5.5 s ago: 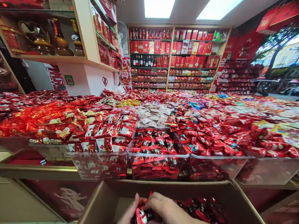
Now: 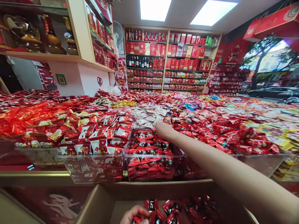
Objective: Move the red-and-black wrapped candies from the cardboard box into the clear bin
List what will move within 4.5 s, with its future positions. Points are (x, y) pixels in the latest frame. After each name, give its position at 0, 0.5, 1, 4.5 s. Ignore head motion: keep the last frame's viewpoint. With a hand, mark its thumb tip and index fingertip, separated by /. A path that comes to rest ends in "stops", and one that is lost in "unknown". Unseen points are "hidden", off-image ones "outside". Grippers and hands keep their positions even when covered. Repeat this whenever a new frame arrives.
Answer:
handful of red-and-black wrapped candies: hidden hidden (143, 222) (138, 213)
right hand: (154, 132)/(156, 131) (155, 133)/(156, 133) outside/(148, 219) (153, 148)/(151, 146)

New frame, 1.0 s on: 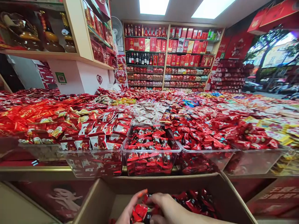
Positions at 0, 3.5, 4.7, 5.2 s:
handful of red-and-black wrapped candies: (141, 213) (136, 204) (137, 207) (137, 206)
right hand: (155, 222)/(146, 209) (151, 143)/(149, 142) (169, 148)/(170, 148) (160, 151)/(149, 144)

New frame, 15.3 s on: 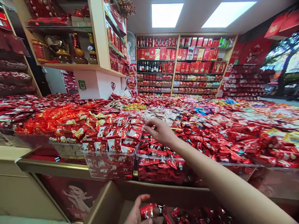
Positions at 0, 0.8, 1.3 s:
handful of red-and-black wrapped candies: (148, 212) (152, 207) (153, 217)
left hand: (151, 217)/(149, 198) (154, 205)/(150, 186) (157, 217)/(149, 187)
right hand: (146, 133)/(145, 134) (163, 210)/(162, 214) (159, 217)/(155, 212)

